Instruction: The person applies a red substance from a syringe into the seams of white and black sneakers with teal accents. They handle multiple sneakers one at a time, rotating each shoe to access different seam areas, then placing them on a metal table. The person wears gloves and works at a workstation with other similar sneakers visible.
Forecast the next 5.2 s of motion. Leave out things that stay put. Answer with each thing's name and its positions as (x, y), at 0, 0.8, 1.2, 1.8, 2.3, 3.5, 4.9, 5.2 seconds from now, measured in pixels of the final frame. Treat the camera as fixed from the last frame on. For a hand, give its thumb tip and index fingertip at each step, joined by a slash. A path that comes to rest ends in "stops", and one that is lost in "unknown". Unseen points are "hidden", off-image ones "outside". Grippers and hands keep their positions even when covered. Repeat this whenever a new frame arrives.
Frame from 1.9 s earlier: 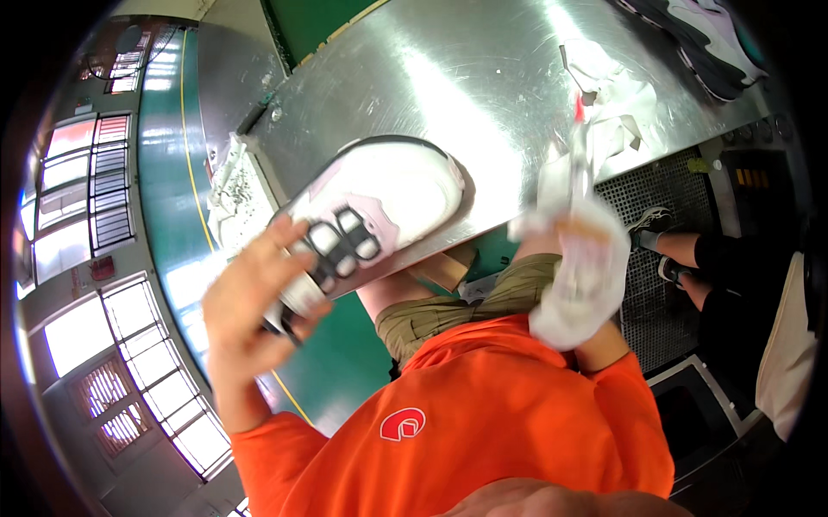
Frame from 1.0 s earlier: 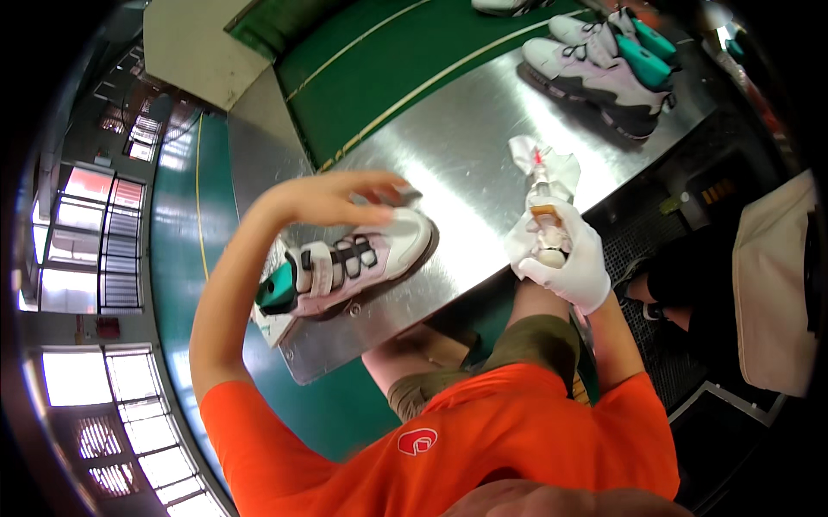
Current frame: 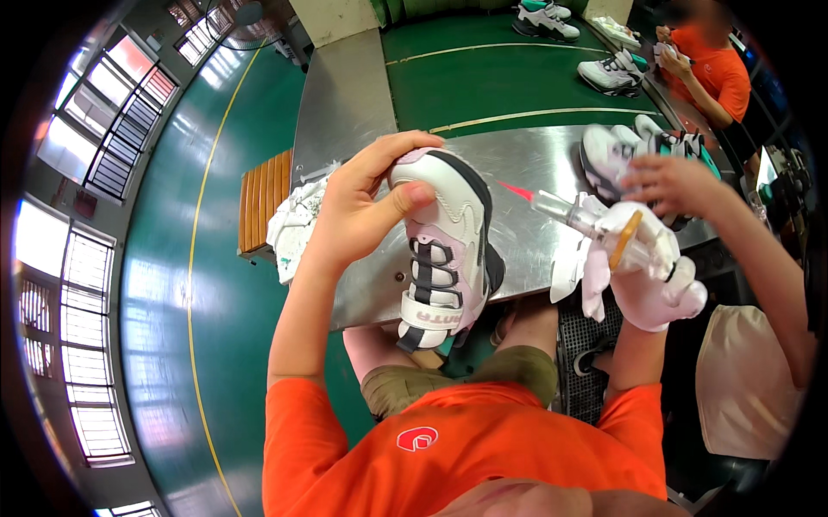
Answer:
red-tipped syringe: (589, 222) (551, 191) (539, 208) (558, 185) (380, 21) (729, 306) (605, 250) (606, 258)
white and black sneaker with teal accents: (446, 246) (451, 244) (451, 243) (451, 243) (481, 261) (629, 92) stops
white and black sneaker with teal accents: (615, 162) (615, 162) (615, 162) (615, 162) (615, 162) (615, 162) (466, 218) (453, 244)
left hand: (434, 190)/(435, 147) (442, 192)/(436, 141) (407, 180)/(402, 142) (399, 180)/(397, 145) (506, 233)/(485, 134) (586, 115)/(562, 149) (426, 267)/(442, 229) (414, 315)/(423, 300)
right hand: (677, 293)/(605, 240) (686, 252)/(574, 169) (645, 245)/(568, 181) (599, 228)/(552, 165) (373, 119)/(379, 44) (683, 363)/(703, 321) (586, 300)/(596, 252) (619, 293)/(603, 258)

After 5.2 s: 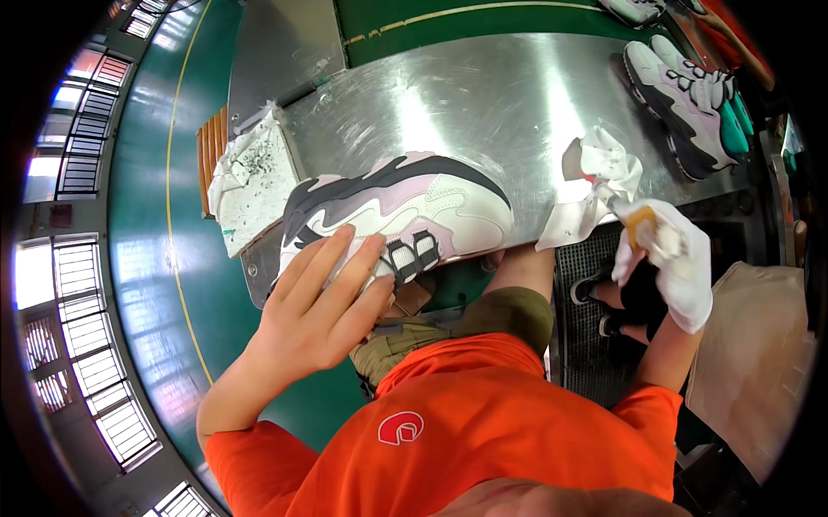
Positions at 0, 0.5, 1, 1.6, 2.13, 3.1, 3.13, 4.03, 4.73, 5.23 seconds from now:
red-tipped syringe: (624, 211) (549, 195) (546, 194) (565, 218) (573, 237) (551, 267) (550, 266) (498, 245) (522, 234) (615, 55)
white and black sneaker with teal accents: (395, 220) (383, 214) (391, 215) (404, 222) (403, 230) (416, 226) (415, 224) (408, 182) (459, 179) (515, 265)
left hand: (370, 293)/(377, 276) (362, 278)/(369, 273) (366, 281)/(370, 276) (375, 291)/(366, 284) (377, 306)/(378, 297) (375, 294)/(385, 280) (371, 292)/(383, 277) (347, 242)/(341, 171) (353, 236)/(351, 166) (423, 269)/(387, 244)
right hand: (639, 262)/(618, 207) (685, 260)/(590, 195) (668, 236)/(579, 188) (678, 252)/(598, 205) (662, 283)/(591, 231) (581, 348)/(546, 275) (573, 358)/(544, 276) (494, 360)/(508, 273) (490, 334)/(511, 259) (587, 151)/(599, 59)

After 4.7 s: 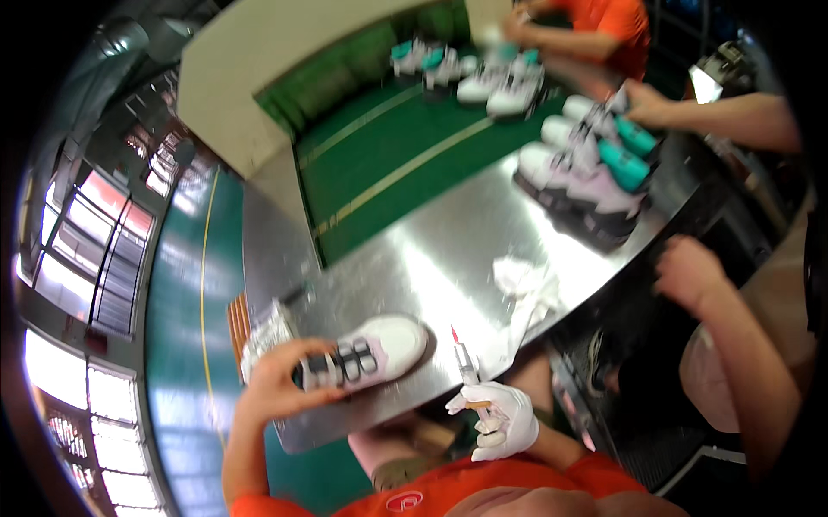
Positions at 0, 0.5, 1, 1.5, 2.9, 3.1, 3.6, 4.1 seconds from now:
red-tipped syringe: (467, 370) (425, 234) hidden hidden (412, 164) (419, 196) (506, 346) (502, 335)
white and black sneaker with teal accents: (362, 358) (382, 361) (367, 353) (403, 339) (359, 327) (360, 327) (346, 332) (329, 325)
left hand: (337, 398)/(325, 353) (386, 414)/(349, 401) (418, 432)/(369, 390) (426, 426)/(411, 377) (347, 280)/(349, 255) (343, 273)/(346, 255) (327, 280)/(330, 267) (291, 292)/(295, 273)
right hand: (465, 452)/(460, 392) (417, 320)/(432, 233) (366, 215)/(398, 167) (481, 93)/(511, 93) (351, 251)/(393, 183) (377, 279)/(409, 213) (482, 393)/(500, 350) (484, 394)/(491, 344)

